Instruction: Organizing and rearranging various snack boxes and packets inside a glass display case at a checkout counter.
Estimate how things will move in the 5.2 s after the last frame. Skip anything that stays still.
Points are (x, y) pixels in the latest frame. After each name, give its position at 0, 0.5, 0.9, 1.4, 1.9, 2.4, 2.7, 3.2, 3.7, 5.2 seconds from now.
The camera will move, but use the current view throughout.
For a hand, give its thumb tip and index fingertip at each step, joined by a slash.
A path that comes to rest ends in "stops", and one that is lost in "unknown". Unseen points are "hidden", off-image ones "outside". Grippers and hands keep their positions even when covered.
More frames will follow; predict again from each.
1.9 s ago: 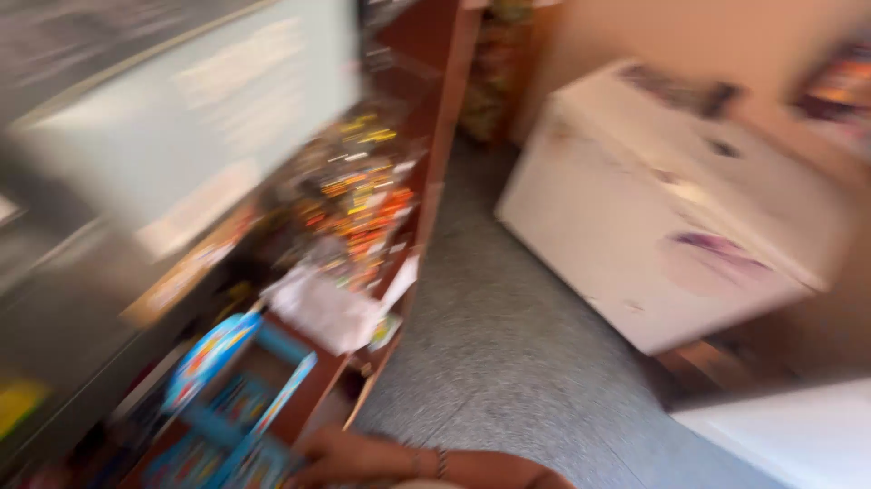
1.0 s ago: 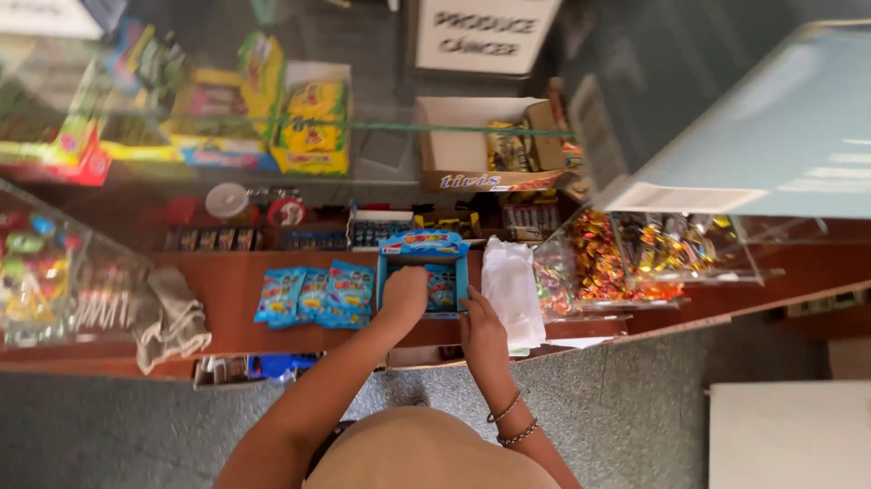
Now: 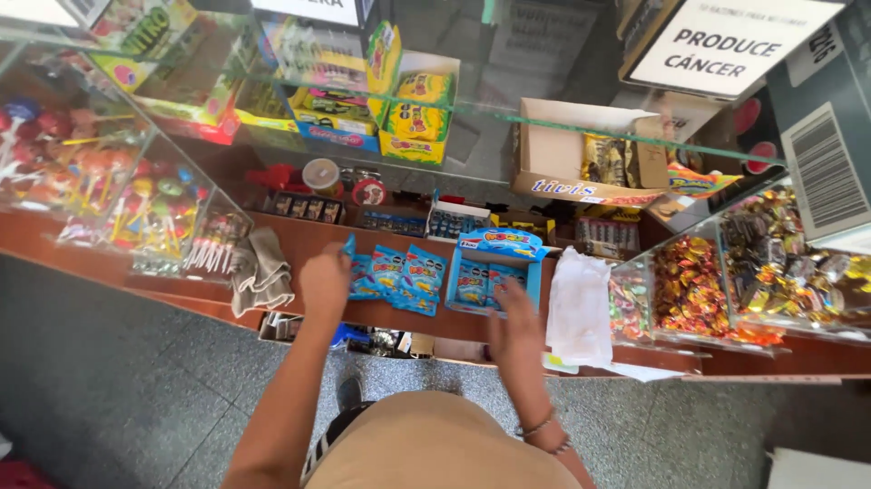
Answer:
blue candy packet: (346, 255) (386, 274) (396, 291) (423, 317) (407, 329) (477, 279) (475, 280) (468, 279) (468, 279) hidden
blue candy packet: (422, 281) (422, 281) (422, 281) (422, 281) (422, 281) (422, 281) (422, 281) (422, 281) (421, 294) (474, 279)
left hand: (344, 256)/(341, 259) (397, 292)/(362, 233) (402, 308)/(401, 303) (419, 327)/(410, 323) (401, 305)/(394, 319) (442, 325)/(454, 297) (443, 324)/(455, 296) (420, 283)/(405, 273) (417, 309)/(419, 287) (507, 327)/(498, 305)
right hand: (488, 308)/(493, 289) (411, 298)/(408, 291) (397, 322)/(414, 326) (434, 329)/(437, 336) (422, 346)/(426, 341) (477, 288)/(492, 284) (479, 290)/(497, 285) (467, 286)/(472, 290) (414, 303)/(429, 301) (530, 314)/(539, 293)

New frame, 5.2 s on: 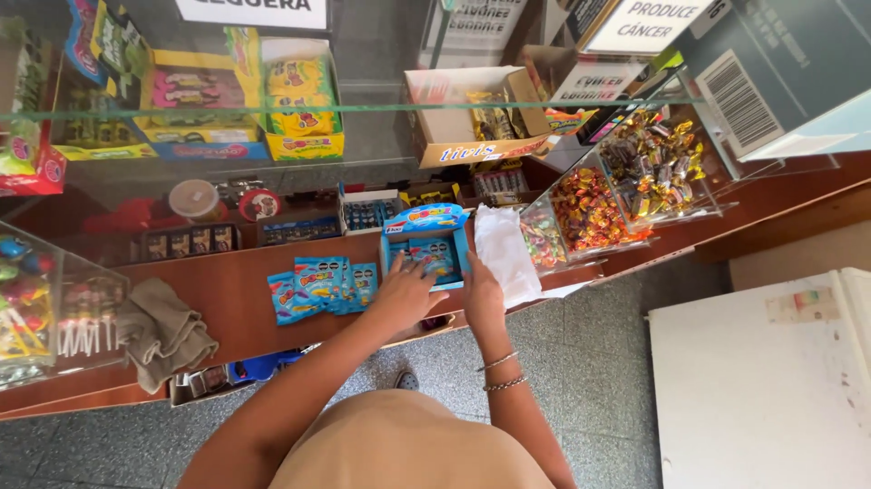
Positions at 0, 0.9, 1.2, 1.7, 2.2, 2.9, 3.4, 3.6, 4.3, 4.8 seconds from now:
blue candy packet: (290, 297) (296, 275) (311, 279) (361, 324) (380, 310) (355, 332) (389, 328) (394, 329) (400, 334) (381, 320)
left hand: (452, 292)/(435, 275) (326, 288)/(293, 262) (333, 277)/(318, 274) (345, 309)/(321, 342) (355, 323)/(353, 314) (364, 287)/(368, 290) (346, 315)/(359, 332) (350, 318)/(361, 324) (368, 313)/(373, 322) (373, 304)/(369, 298)
right hand: (465, 273)/(468, 252) (451, 279)/(454, 259) (391, 300)/(393, 279) (389, 314)/(382, 327) (416, 317)/(416, 323) (371, 357)/(370, 373) (440, 329)/(438, 325) (448, 336)/(443, 339) (412, 375)/(402, 368) (411, 351)/(408, 352)

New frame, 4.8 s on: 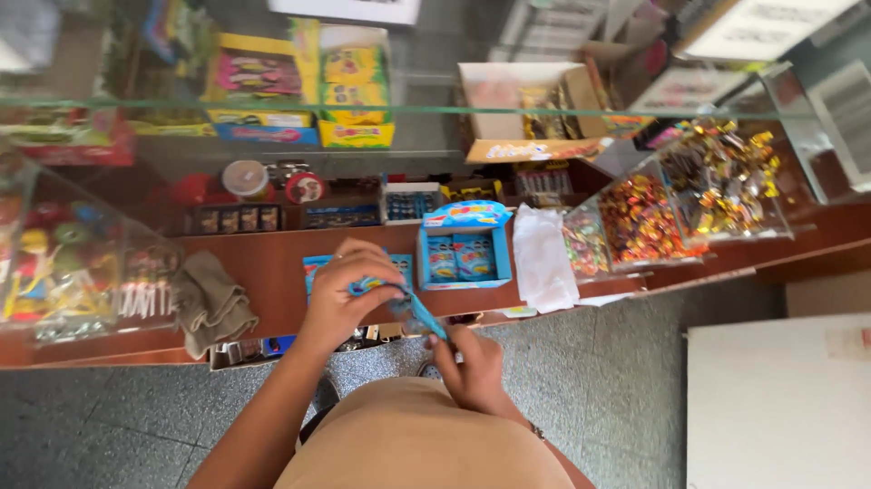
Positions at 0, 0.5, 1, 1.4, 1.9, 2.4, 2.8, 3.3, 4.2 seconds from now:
blue candy packet: (412, 307) (461, 252) (449, 258) (440, 255) (441, 260) (441, 260) (441, 260) (441, 260) hidden
blue candy packet: (317, 274) (317, 274) (317, 274) (322, 274) (391, 267) (406, 306) (406, 307) (413, 317) (463, 255)
left hand: (406, 290)/(402, 284) (453, 247)/(450, 235) (416, 270)/(415, 256) (358, 305)/(338, 264) (391, 298)/(391, 265) (408, 309)/(394, 302) (417, 309)/(405, 285) (401, 290)/(408, 304) (462, 245)/(460, 228)
right hand: (438, 341)/(435, 341) (502, 303)/(503, 288) (445, 277)/(445, 264) (423, 278)/(428, 265) (372, 287)/(392, 259) (409, 315)/(423, 301) (425, 301)/(432, 311) (446, 295)/(441, 313) (505, 302)/(508, 285)

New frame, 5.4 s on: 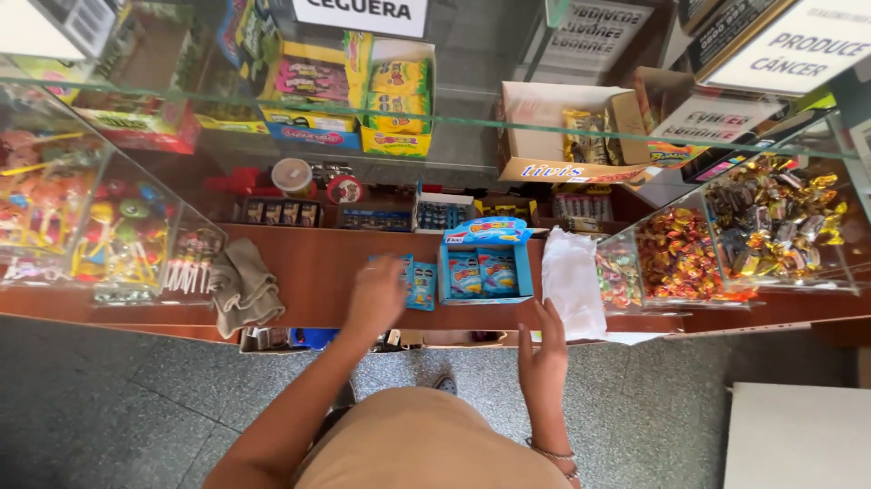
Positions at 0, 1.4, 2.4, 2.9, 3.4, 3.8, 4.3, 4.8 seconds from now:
blue candy packet: (397, 273) (423, 347) (465, 315) (466, 271) (457, 274) stops
blue candy packet: (422, 285) (422, 285) (422, 285) (422, 285) (422, 285) (422, 285) (397, 287) (422, 325)
left hand: (400, 281)/(404, 268) (424, 328)/(418, 321) (439, 339)/(436, 299) (442, 303)/(438, 271) (443, 302)/(440, 270) (406, 287)/(403, 258) (405, 286)/(398, 270) (415, 289)/(416, 312)
right hand: (522, 327)/(534, 303) (437, 339)/(444, 331) (481, 325)/(483, 320) (474, 262)/(483, 255) (470, 269)/(477, 260) (450, 281)/(455, 267) (436, 316)/(443, 300) (434, 325)/(427, 344)

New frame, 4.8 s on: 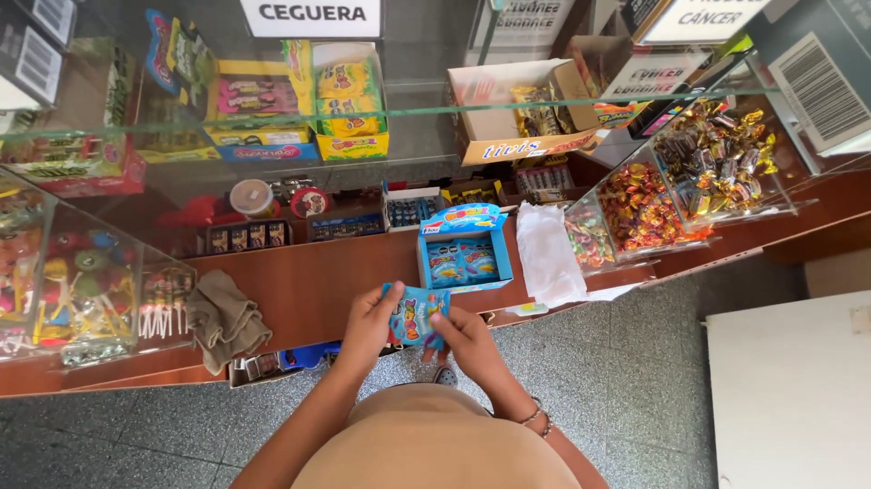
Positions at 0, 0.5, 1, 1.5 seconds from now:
blue candy packet: (419, 316) (456, 264) (481, 259) (481, 259)
left hand: (404, 284)/(409, 306) (450, 268)/(439, 244) (475, 272)/(463, 233) (460, 278)/(463, 274)
right hand: (430, 315)/(427, 335) (478, 311)/(464, 307) (499, 321)/(487, 316) (483, 298)/(489, 278)

